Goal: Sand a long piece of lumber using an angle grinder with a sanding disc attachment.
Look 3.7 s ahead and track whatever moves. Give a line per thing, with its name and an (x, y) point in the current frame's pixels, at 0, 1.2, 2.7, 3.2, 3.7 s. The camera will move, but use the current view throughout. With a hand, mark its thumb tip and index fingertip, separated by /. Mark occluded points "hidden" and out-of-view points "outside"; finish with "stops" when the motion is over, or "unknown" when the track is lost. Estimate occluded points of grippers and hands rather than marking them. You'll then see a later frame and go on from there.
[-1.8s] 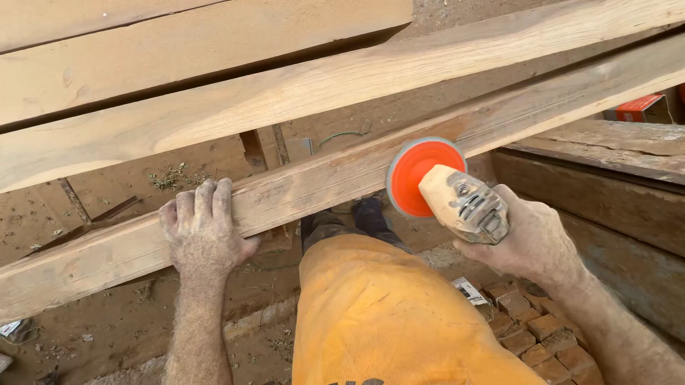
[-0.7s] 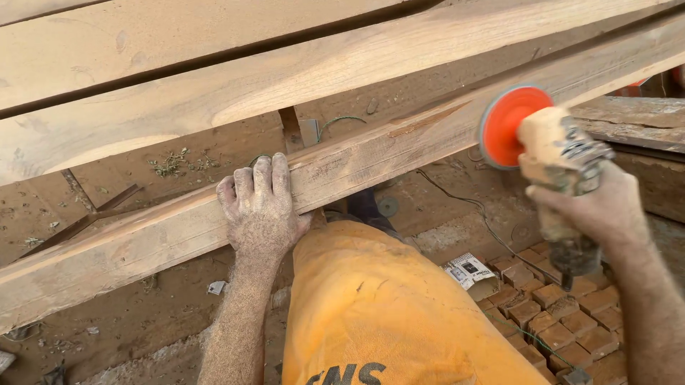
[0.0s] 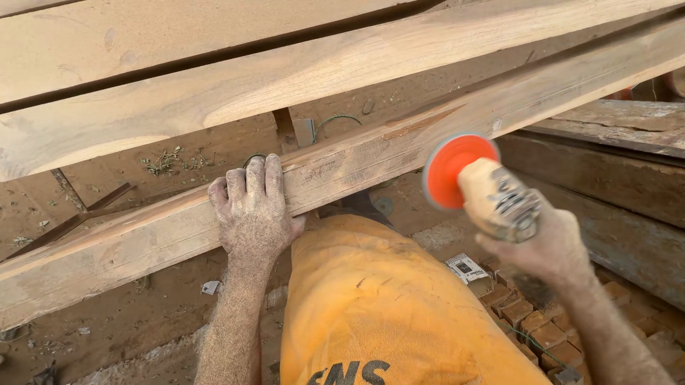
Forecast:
green angle grinder with orange sanding disc: (495, 201) (464, 173) hidden hidden hidden
left hand: (300, 220)/(269, 156) (299, 215)/(267, 154) (322, 185)/(276, 130) (302, 191)/(278, 187) (315, 289)/(302, 263)
right hand: (493, 231)/(524, 209) (456, 216)/(484, 177) unknown

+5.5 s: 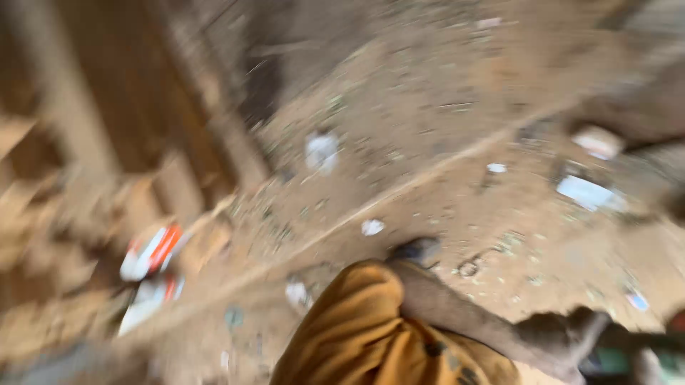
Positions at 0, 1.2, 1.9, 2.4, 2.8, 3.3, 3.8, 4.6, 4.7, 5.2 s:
green angle grinder with orange sanding disc: (637, 351) outside outside outside outside outside outside outside outside outside
left hand: outside/(593, 328) outside outside outside outside outside outside outside outside outside
right hand: (612, 358)/(599, 343) outside outside outside outside outside outside outside outside outside

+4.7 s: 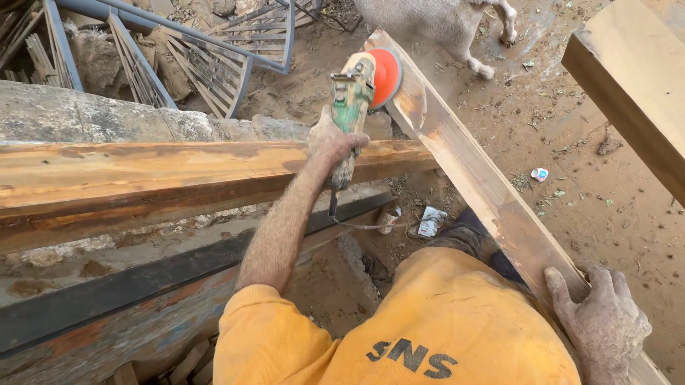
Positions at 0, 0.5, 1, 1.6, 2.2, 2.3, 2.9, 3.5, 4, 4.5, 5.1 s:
green angle grinder with orange sanding disc: (354, 98) (359, 98) (361, 106) (346, 91) (367, 113) (385, 139) (374, 141) (352, 112) (391, 167) (397, 169) (377, 154)
left hand: (362, 137)/(333, 110) (366, 136)/(337, 107) (369, 149)/(342, 121) (358, 134)/(330, 111) (374, 162)/(347, 131) (380, 179)/(355, 142) (376, 184)/(350, 154) (363, 154)/(334, 128) (383, 205)/(362, 175) (383, 208)/(366, 179) (375, 205)/(354, 173)
right hand: (551, 275)/(585, 276) (554, 278)/(586, 280) (557, 276)/(587, 280) (564, 275)/(591, 278) (565, 273)/(596, 279) (564, 274)/(594, 278) (566, 276)/(597, 284) (571, 279)/(602, 284) (569, 276)/(599, 285) stops

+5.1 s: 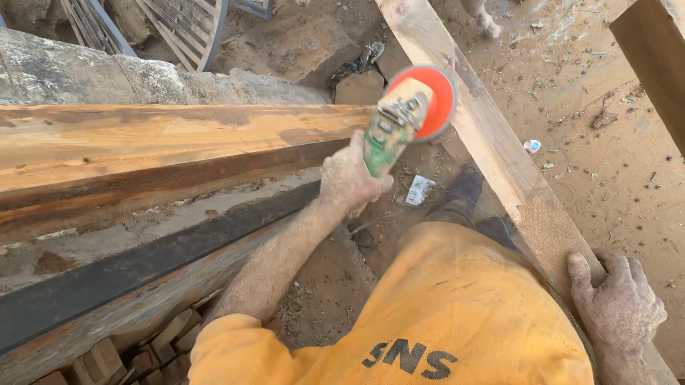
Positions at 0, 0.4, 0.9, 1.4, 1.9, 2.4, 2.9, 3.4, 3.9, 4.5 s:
green angle grinder with orange sanding disc: (395, 125) (408, 148) (427, 127) (424, 161) (434, 156) (398, 96) (362, 71) (393, 116) (392, 129) (461, 185)
left hand: (389, 183)/(367, 146) (398, 199)/(376, 160) (404, 179)/(387, 140) (401, 199)/(383, 151) (405, 194)/(391, 151) (395, 149)/(369, 108) (378, 117)/(341, 85) (396, 167)/(365, 136) (402, 180)/(371, 143) (458, 244)/(434, 191)
right hand: (577, 264)/(602, 269) (573, 263)/(600, 270) (572, 262)/(599, 270) (568, 263)/(598, 270) (575, 265)/(601, 272) (578, 265)/(604, 274) (584, 263)/(607, 269) (582, 261)/(607, 269) (622, 286)/(650, 280) (584, 320)/(596, 310)

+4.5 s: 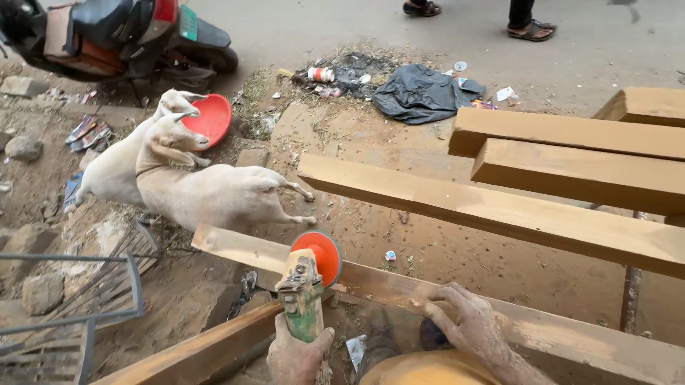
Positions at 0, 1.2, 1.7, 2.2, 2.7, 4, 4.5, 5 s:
green angle grinder with orange sanding disc: (303, 294) (370, 343) (448, 360) (321, 318) (323, 308) (392, 348) (390, 344) (424, 370)
left hand: (333, 334)/(294, 313) outside/(360, 358) outside/(451, 382) (320, 354)/(353, 355) (318, 347)/(344, 343) outside outside/(395, 384) outside
right hand: (430, 308)/(433, 297) (358, 378)/(358, 341) (446, 373)/(437, 362) (319, 337)/(325, 325) (323, 327)/(333, 316) (374, 370)/(383, 354) (368, 368)/(377, 352) outside/(417, 373)

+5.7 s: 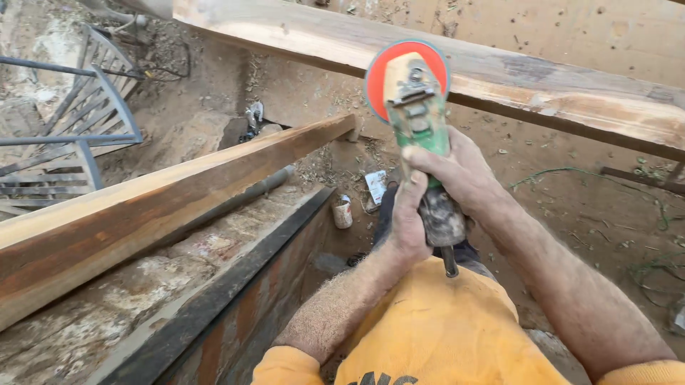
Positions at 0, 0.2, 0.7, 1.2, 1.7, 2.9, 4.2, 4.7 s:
green angle grinder with orange sanding disc: (421, 130) (438, 135) (674, 230) (412, 137) (640, 211) (623, 211) (601, 148) (510, 129)
left hand: (419, 175)/(452, 170) (433, 187)/(464, 184) (639, 278)/(635, 276) (411, 184)/(455, 180) (615, 264)/(615, 259) (596, 259)/(594, 248) (579, 194)/(582, 194) (499, 183)/(515, 188)
right hand: (419, 156)/(419, 139) (429, 169)/(432, 151) (648, 251)/(630, 238) (409, 167)/(422, 147) (624, 237)/(607, 228) (605, 234)/(590, 218) (585, 173)/(570, 169) (499, 157)/(495, 149)

